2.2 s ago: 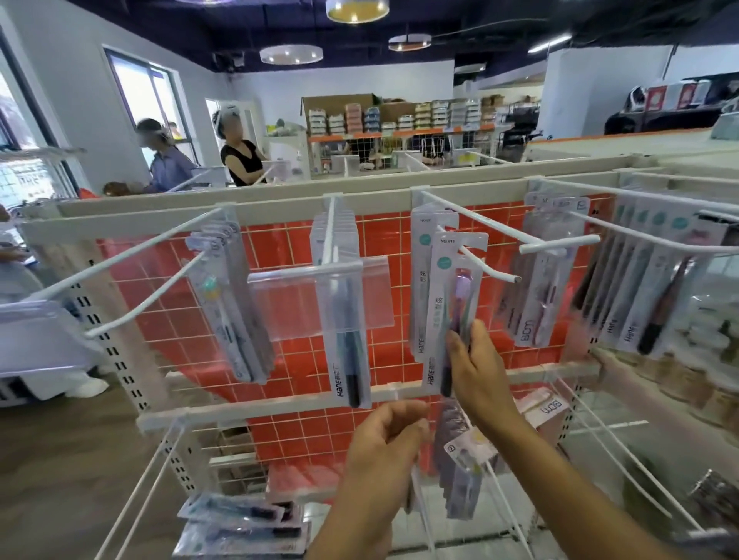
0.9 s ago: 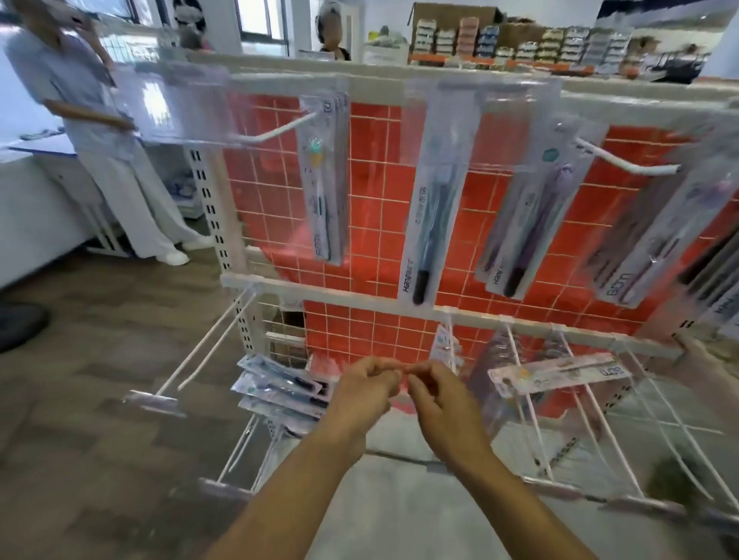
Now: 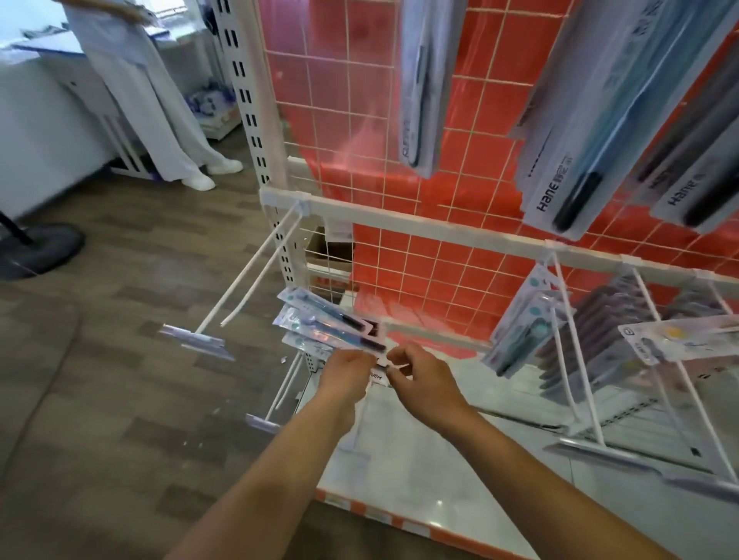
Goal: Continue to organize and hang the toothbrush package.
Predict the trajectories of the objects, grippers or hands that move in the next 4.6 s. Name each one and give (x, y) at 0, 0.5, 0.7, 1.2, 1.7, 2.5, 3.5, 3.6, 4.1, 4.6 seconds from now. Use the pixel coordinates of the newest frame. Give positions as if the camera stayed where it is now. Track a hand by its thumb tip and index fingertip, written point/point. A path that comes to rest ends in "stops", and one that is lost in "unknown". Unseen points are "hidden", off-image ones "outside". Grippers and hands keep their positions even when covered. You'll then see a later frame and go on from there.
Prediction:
blue toothbrush package: (331, 331) (328, 336) (323, 331) (337, 356) (329, 373) (315, 408) (420, 401) (435, 390) (592, 351) (684, 309)
purple toothbrush package: hidden hidden hidden hidden hidden (330, 389) (456, 382) (475, 375) (636, 351) (725, 325)
left hand: (370, 361)/(380, 359) (335, 355)/(330, 356) (325, 352)/(325, 354) (328, 343)/(325, 346) (326, 354)/(320, 357) (310, 380)/(305, 376) (414, 359)/(428, 339) (432, 347)/(444, 324) (596, 304)/(619, 293) (695, 246)/(717, 243)
right hand: (388, 364)/(386, 355) (364, 357)/(365, 337) (352, 347)/(356, 327) (319, 339)/(333, 327) (329, 354)/(328, 348) (330, 372)/(330, 363) (437, 402)/(453, 366) (452, 389)/(476, 358) (609, 347)/(645, 315) outside

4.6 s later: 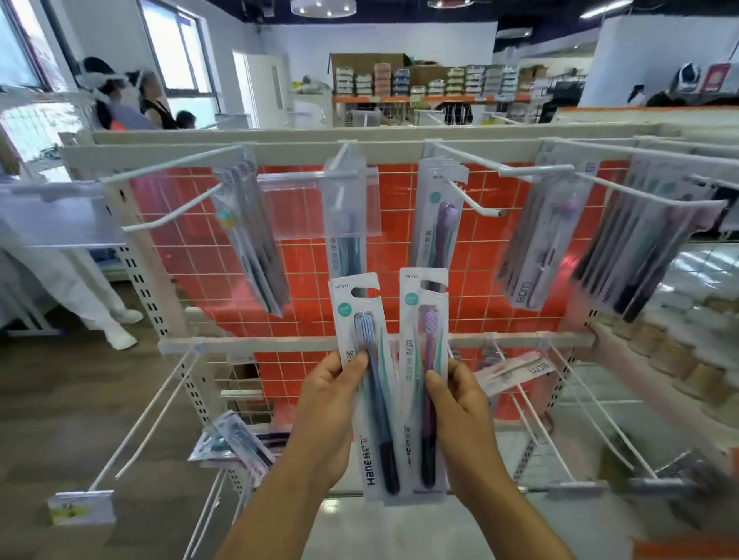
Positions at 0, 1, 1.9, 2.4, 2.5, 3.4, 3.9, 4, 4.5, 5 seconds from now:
blue toothbrush package: (369, 387) (345, 320) (350, 280) (352, 281) (351, 281) (354, 279) (350, 270) (343, 270) stops
purple toothbrush package: (425, 383) (419, 368) (464, 339) (486, 312) (486, 308) (446, 256) (439, 254) stops
yellow-headed white toothbrush package: (508, 374) (508, 374) (508, 374) (508, 374) (508, 374) (508, 374) (508, 374) (508, 374) (496, 391) (492, 400)
left hand: (367, 352)/(382, 347) (338, 275)/(361, 273) (350, 251)/(354, 262) (350, 272)/(342, 265) (349, 274)/(343, 268) (352, 301)/(341, 293) (375, 358)/(358, 350) (382, 369)/(363, 359) (402, 401)/(383, 387) (428, 417)/(413, 403)
right hand: (427, 368)/(414, 362) (421, 357)/(409, 355) (468, 350)/(454, 344) (489, 321)/(471, 321) (489, 315)/(471, 315) (448, 258)/(437, 268) (478, 373)/(463, 348) (483, 392)/(462, 354) (488, 405)/(469, 379) (480, 398)/(469, 363)

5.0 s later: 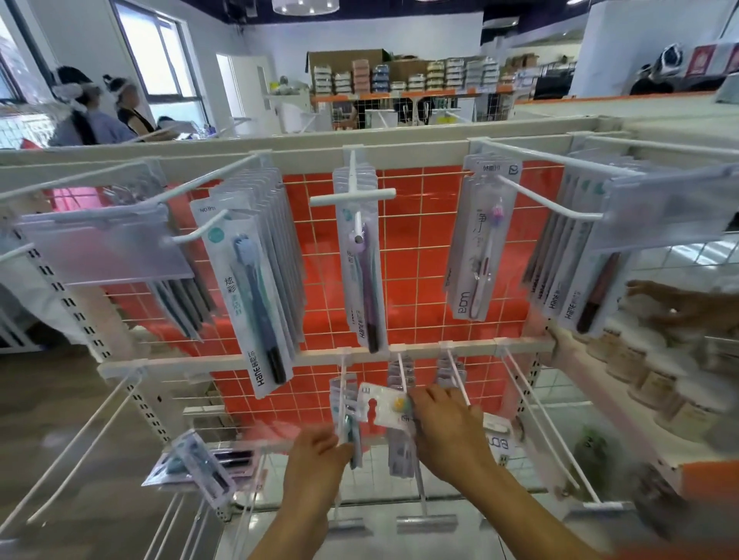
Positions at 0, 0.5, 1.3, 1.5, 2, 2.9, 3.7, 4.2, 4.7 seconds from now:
yellow-headed white toothbrush package: (433, 419) (375, 372) (310, 451) (294, 484) (283, 537) outside outside outside (409, 540)
left hand: (357, 444)/(344, 429) (370, 419)/(369, 394) (299, 452)/(312, 441) (291, 474)/(304, 462) (279, 538)/(290, 531) outside outside (413, 542)/(421, 522) (403, 522)/(410, 506)
right hand: (416, 420)/(406, 382) (347, 384)/(375, 345) (317, 425)/(310, 404) (301, 460)/(294, 445) (300, 527)/(281, 524) outside outside (432, 533)/(424, 537) (425, 519)/(416, 521)

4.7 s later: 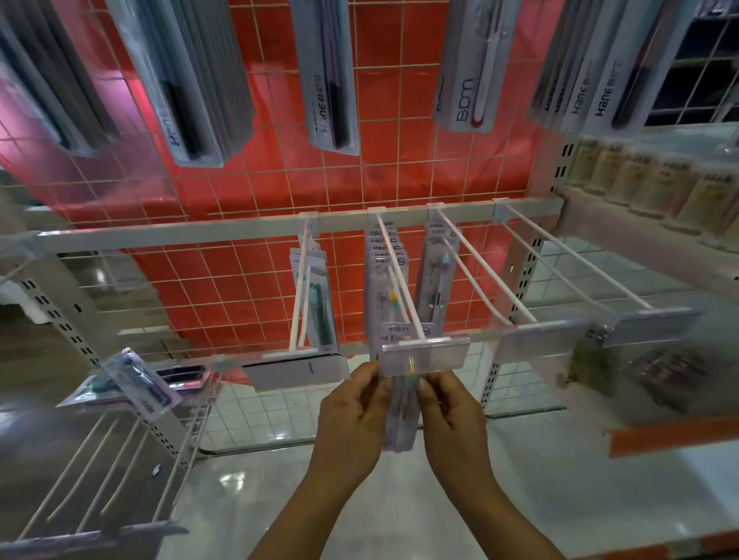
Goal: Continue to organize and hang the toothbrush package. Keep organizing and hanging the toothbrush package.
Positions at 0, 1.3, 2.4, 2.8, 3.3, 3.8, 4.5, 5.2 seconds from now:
yellow-headed white toothbrush package: (398, 393) (395, 336) (384, 314) stops
green toothbrush package: (118, 386) (118, 386) (118, 386) (118, 386) (118, 386) (118, 386) (108, 389) (121, 405)
left hand: (390, 373)/(398, 360) (390, 339)/(395, 333) (358, 429)/(346, 413) (258, 477)/(259, 467) (155, 464)/(152, 456) (124, 431)/(115, 422) (131, 389)/(116, 400) (137, 397)/(125, 409)
right hand: (418, 377)/(406, 374) (400, 337)/(397, 332) (382, 402)/(386, 398) (286, 468)/(279, 480) (191, 455)/(190, 451) (145, 405)/(152, 394) (133, 398)/(151, 372) (134, 419)/(160, 387)

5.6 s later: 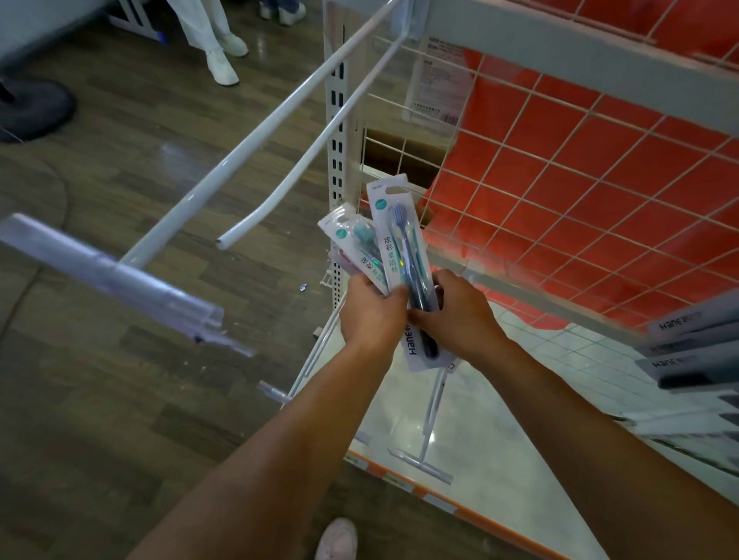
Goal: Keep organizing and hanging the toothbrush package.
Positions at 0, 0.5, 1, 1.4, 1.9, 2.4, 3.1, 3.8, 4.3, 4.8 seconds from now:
blue toothbrush package: (410, 277) (521, 339) hidden hidden hidden hidden hidden hidden hidden hidden
green toothbrush package: (372, 263) (432, 336) hidden hidden hidden hidden hidden hidden hidden hidden
left hand: (402, 283)/(387, 275) (425, 334)/(438, 331) unknown
right hand: (397, 307)/(420, 288) (489, 395)/(509, 360) unknown

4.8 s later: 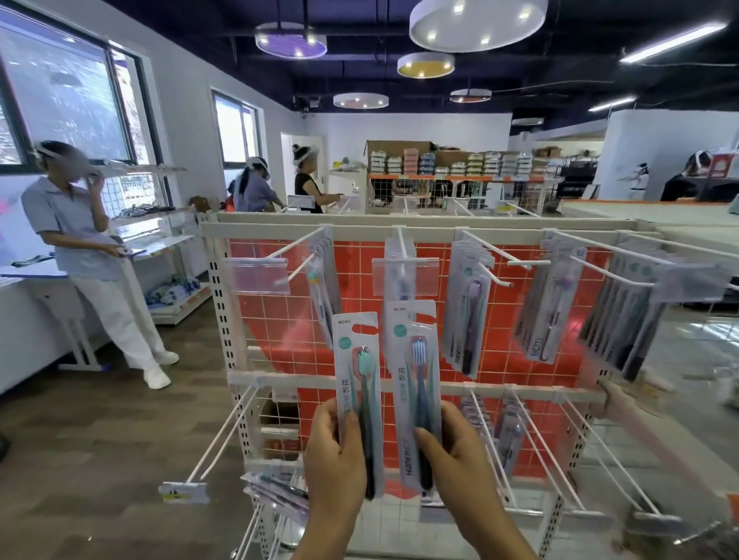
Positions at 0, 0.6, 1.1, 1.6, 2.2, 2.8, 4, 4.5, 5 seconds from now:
blue toothbrush package: (415, 395) (405, 377) (405, 346) (398, 321) (404, 324) stops
green toothbrush package: (360, 404) (357, 399) (358, 395) (356, 398) (372, 397) (453, 409) (506, 499) (494, 527) (461, 551)
left hand: (353, 405)/(356, 401) (350, 400)/(354, 396) (351, 397)/(356, 393) (350, 394)/(355, 397) (366, 396)/(371, 396) (446, 406)/(454, 407) (492, 491)/(503, 490) (476, 519)/(486, 521) (441, 553)/(455, 551)
right hand: (414, 428)/(407, 411) (403, 407)/(397, 398) (401, 368)/(396, 359) (397, 340)/(399, 337) (419, 391)/(416, 394) (468, 411)/(454, 413) (523, 504)/(507, 505) (501, 528)/(491, 525) outside/(459, 555)

